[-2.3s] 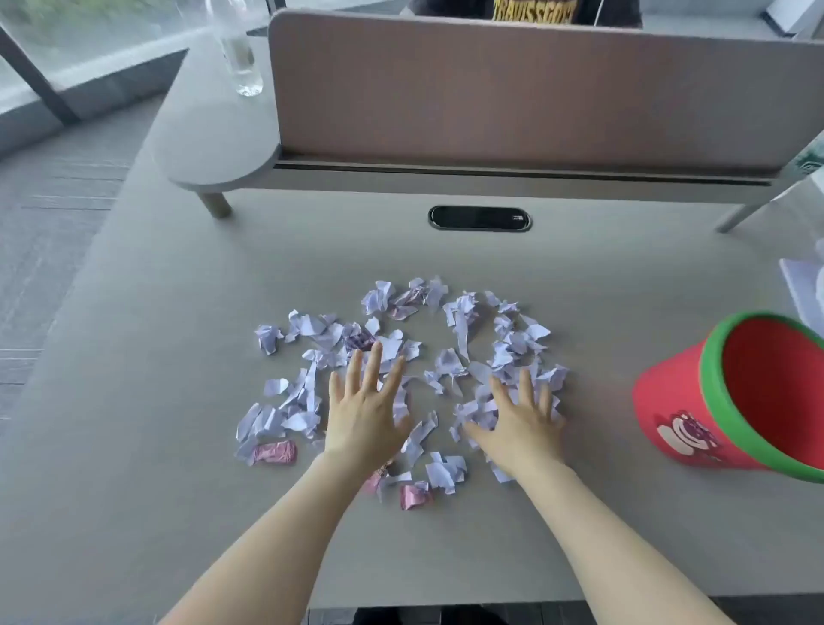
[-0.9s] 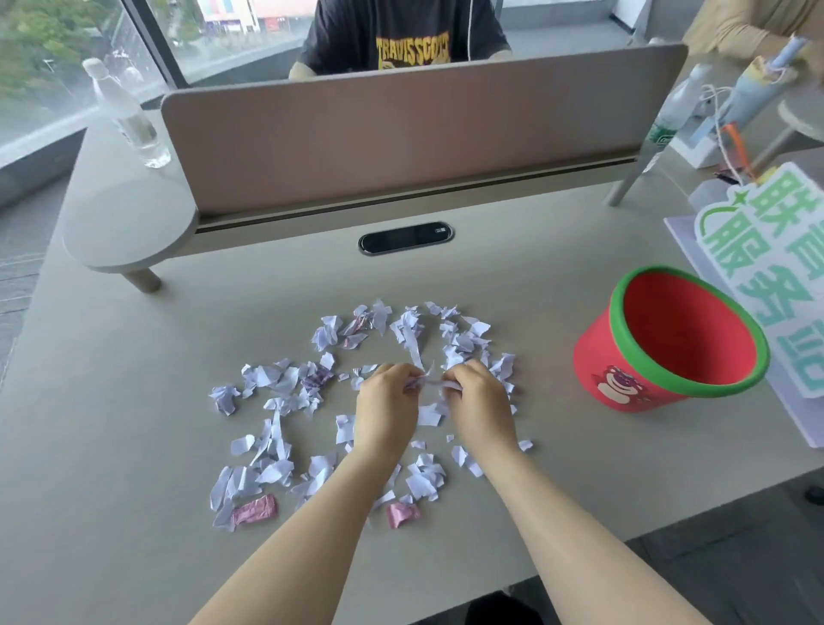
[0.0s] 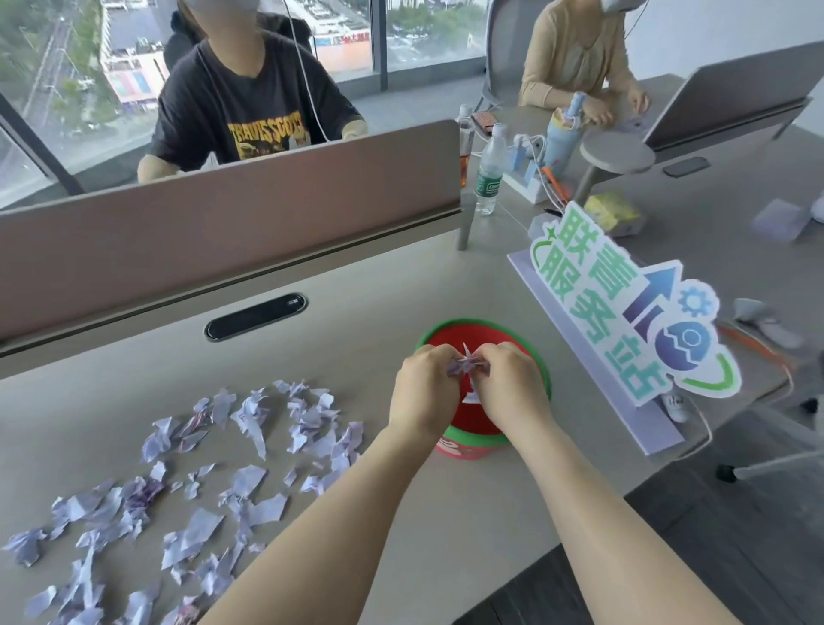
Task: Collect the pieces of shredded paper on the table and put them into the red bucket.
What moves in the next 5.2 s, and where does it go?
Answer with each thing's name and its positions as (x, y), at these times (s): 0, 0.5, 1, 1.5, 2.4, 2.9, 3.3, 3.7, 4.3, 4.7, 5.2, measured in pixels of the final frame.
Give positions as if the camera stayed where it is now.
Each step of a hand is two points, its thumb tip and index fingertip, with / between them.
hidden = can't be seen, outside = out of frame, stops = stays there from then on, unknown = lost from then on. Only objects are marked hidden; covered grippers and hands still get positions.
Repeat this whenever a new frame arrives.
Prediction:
bunch of white paper scraps: (467, 366) (472, 407) (472, 407) (472, 407) (472, 407) (472, 407) hidden hidden hidden hidden hidden
bunch of white paper scraps: (337, 451) (337, 451) (337, 451) (337, 451) (316, 501) (358, 376) (470, 364) (476, 381) (474, 402) (474, 402) hidden
left hand: (451, 371)/(462, 369) (464, 366)/(474, 345) (320, 406)/(328, 390) (303, 539)/(267, 467) (281, 515)/(291, 510) (318, 395)/(325, 389) (443, 378)/(448, 374) (464, 381)/(467, 363) (336, 406)/(341, 392) (259, 460)/(237, 412) (253, 436)/(257, 390)
right hand: (478, 363)/(473, 367) (483, 373)/(483, 360) (341, 397)/(330, 393) (318, 510)/(321, 439) (316, 496)/(297, 480) (362, 383)/(350, 376) (477, 375)/(474, 369) (477, 380)/(481, 354) (346, 382)/(332, 370) (305, 444)/(298, 394) (291, 428)/(289, 390)

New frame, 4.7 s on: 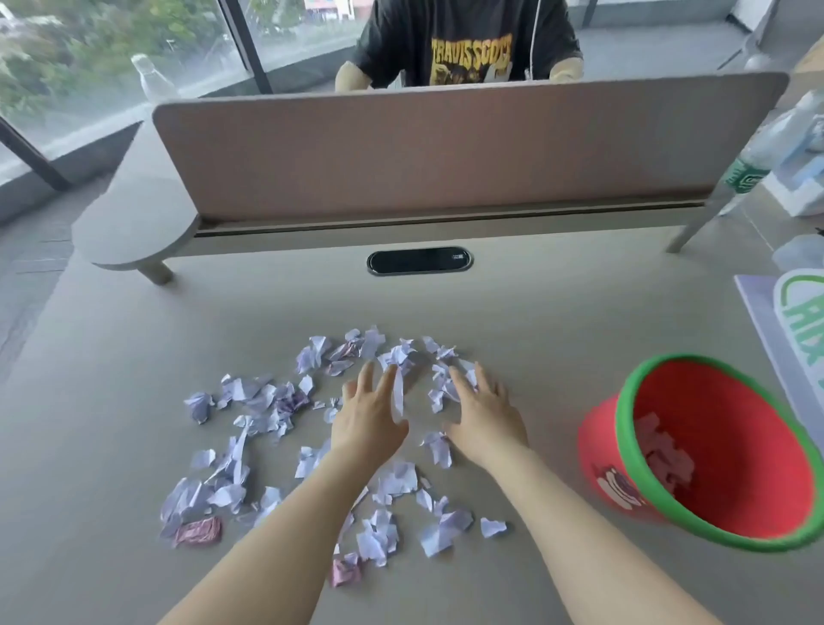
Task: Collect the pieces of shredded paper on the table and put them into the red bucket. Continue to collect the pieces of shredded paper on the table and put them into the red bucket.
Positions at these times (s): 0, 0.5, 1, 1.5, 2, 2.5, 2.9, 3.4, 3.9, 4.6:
bunch of white paper scraps: (425, 369) (418, 364) (413, 402) (456, 384) (681, 398) (713, 441) hidden hidden hidden hidden
bunch of white paper scraps: hidden hidden hidden hidden hidden hidden hidden (399, 475) (377, 472) (375, 476)
left hand: (402, 417)/(392, 361) (395, 386)/(408, 342) (393, 400)/(405, 402) (428, 378)/(448, 373) (655, 386)/(674, 381) (699, 434)/(733, 398) (576, 390)/(619, 376) (374, 469)/(370, 415) (376, 504)/(360, 431) (358, 477)/(371, 470)
right hand: (449, 419)/(453, 363) (431, 392)/(436, 352) (430, 407)/(419, 406) (475, 387)/(461, 384) (698, 406)/(675, 384) (717, 437)/(701, 421) (670, 412)/(655, 385) (416, 491)/(417, 430) (390, 479)/(392, 418) (391, 478)/(381, 472)

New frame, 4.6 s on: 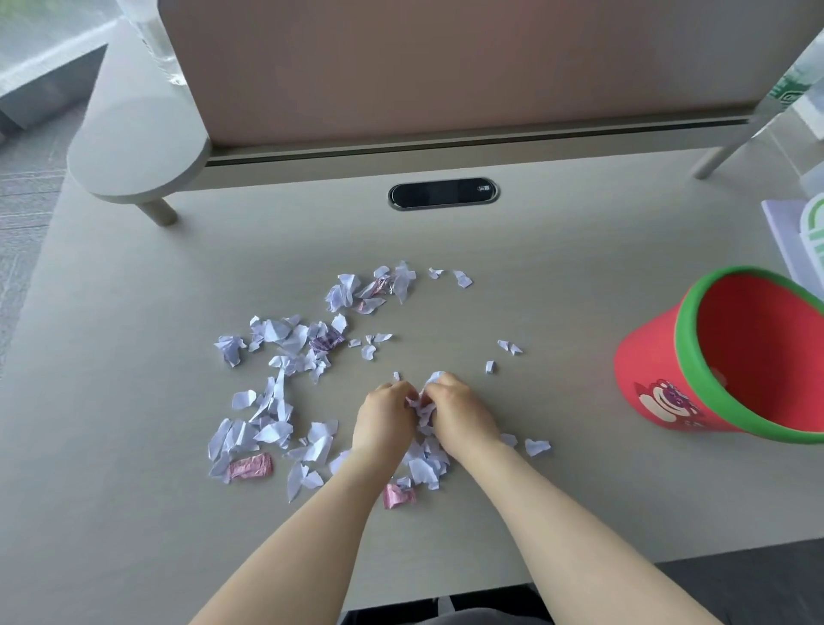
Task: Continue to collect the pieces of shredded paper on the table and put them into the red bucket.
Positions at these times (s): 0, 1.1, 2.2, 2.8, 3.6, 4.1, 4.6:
bunch of white paper scraps: (422, 406) (817, 326) outside hidden hidden hidden hidden
bunch of white paper scraps: (425, 465) (425, 465) (425, 465) (425, 465) (419, 456) (418, 456) (502, 350)
left hand: (406, 408)/(416, 401) (784, 299)/(796, 295) (603, 290)/(633, 282) (407, 412)/(406, 371) (428, 485)/(419, 410) (402, 456)/(410, 456) (478, 351)/(491, 348)
right hand: (438, 408)/(426, 403) (812, 330)/(789, 307) (693, 288)/(677, 265) (428, 422)/(425, 369) (426, 471)/(422, 409) (431, 449)/(425, 451) (511, 349)/(507, 354)

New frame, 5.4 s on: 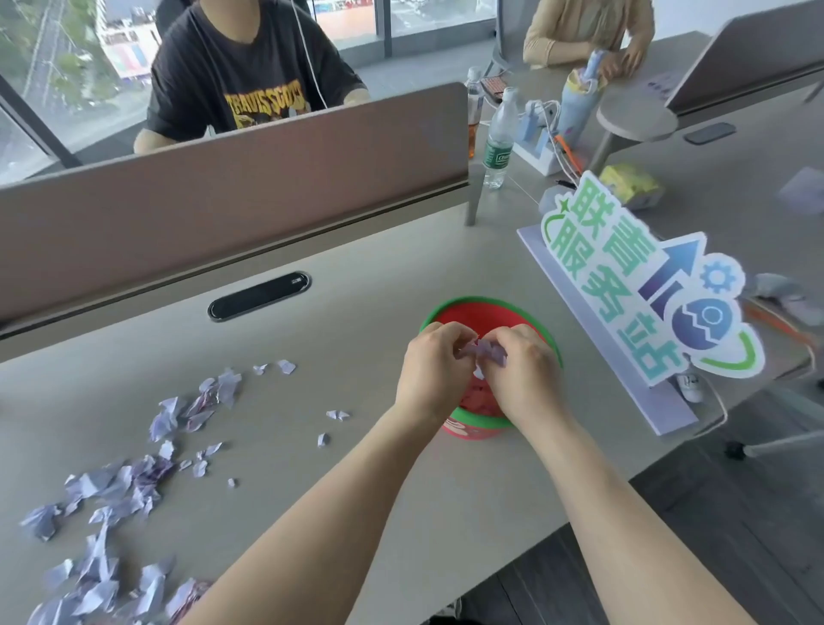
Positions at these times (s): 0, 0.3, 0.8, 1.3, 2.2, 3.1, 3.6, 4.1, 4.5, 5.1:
bunch of white paper scraps: (482, 352) (472, 387) (472, 387) hidden hidden hidden hidden hidden hidden hidden
bunch of white paper scraps: (329, 524) (329, 524) (329, 524) (327, 526) (317, 522) (459, 348) (468, 384) (468, 384) hidden hidden
left hand: (467, 348)/(476, 345) (443, 338)/(462, 325) (332, 396)/(350, 383) (322, 555)/(316, 495) (298, 529)/(312, 519) (445, 347)/(445, 350) (433, 347)/(459, 331) (286, 396)/(304, 380) (152, 499)/(141, 459) (127, 514)/(79, 469)
right hand: (484, 354)/(484, 353) (486, 347)/(483, 332) (366, 400)/(353, 399) (336, 546)/(348, 491) (327, 521)/(321, 520) (474, 351)/(466, 339) (500, 341)/(484, 324) (323, 365)/(308, 359) (204, 485)/(194, 440) (124, 515)/(120, 452)

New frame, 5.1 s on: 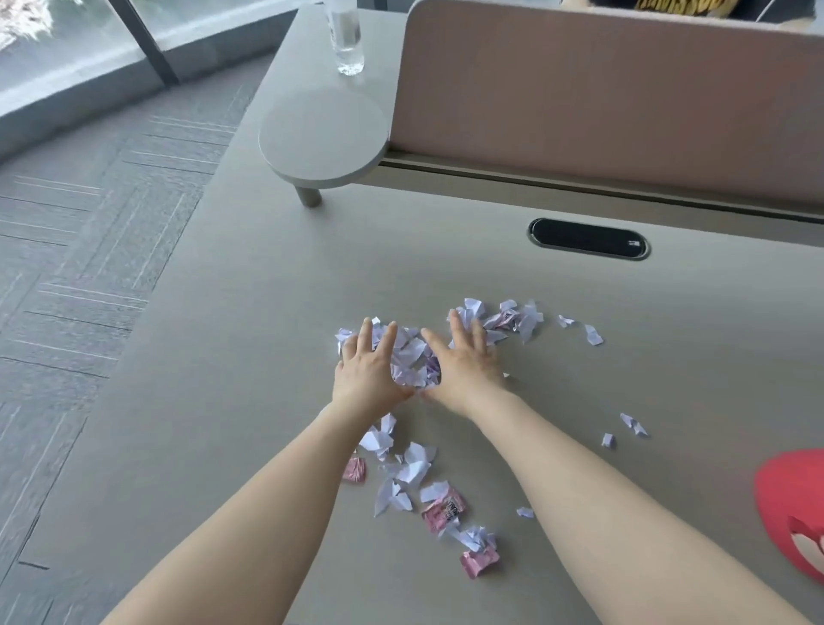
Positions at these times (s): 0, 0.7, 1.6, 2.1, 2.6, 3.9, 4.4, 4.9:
bunch of white paper scraps: (409, 357) (436, 400) (721, 402) outside outside hidden hidden hidden
left hand: (416, 387)/(393, 321) (430, 401)/(431, 402) (730, 408)/(746, 421) outside outside (490, 471)/(476, 415) (488, 471)/(480, 430) (464, 446)/(472, 446)
right hand: (415, 387)/(426, 326) (455, 406)/(446, 397) (762, 423)/(751, 424) outside outside (555, 492)/(576, 437) (510, 461)/(517, 414) (524, 438)/(520, 442)

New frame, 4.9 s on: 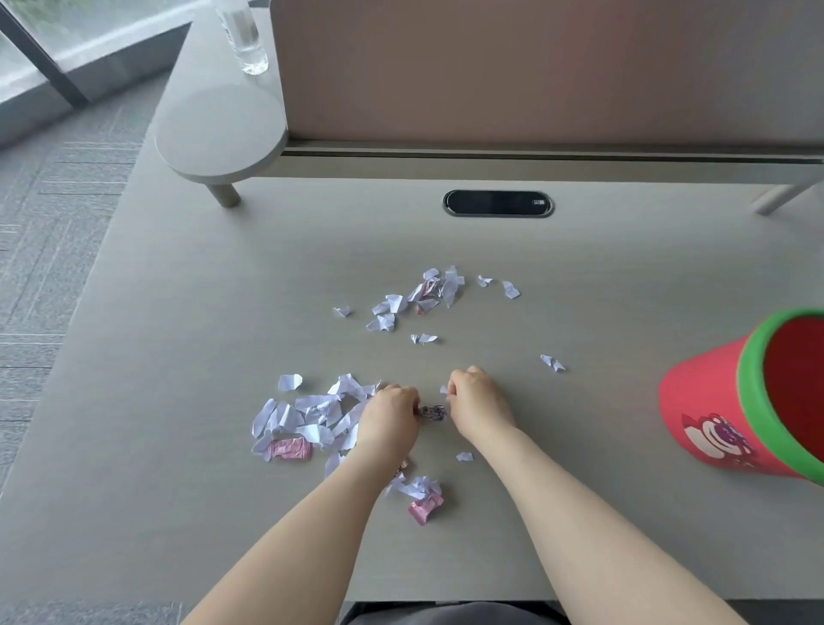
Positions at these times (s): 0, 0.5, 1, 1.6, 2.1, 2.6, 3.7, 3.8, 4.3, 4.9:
purple wrapper with paper scraps: (433, 412) (478, 365) (768, 338) outside hidden hidden hidden hidden hidden hidden
bunch of white and pink paper scraps: (421, 295) (421, 295) (421, 295) (421, 295) (421, 295) (421, 295) (408, 292) (410, 299) (415, 331) (516, 293)
left hand: (402, 408)/(410, 406) (454, 369)/(454, 377) (732, 340)/(722, 350) (805, 381)/(817, 364) (709, 343)/(719, 339) (428, 357)/(428, 332) (404, 324)/(400, 288) (398, 319)/(403, 298) (391, 335)/(406, 337) (494, 293)/(508, 298)
right hand: (457, 391)/(454, 396) (507, 370)/(504, 374) (777, 345)/(785, 353) outside (798, 340)/(776, 333) (481, 365)/(469, 328) (420, 298)/(415, 283) (420, 299)/(418, 294) (436, 330)/(425, 334) (534, 293)/(523, 293)

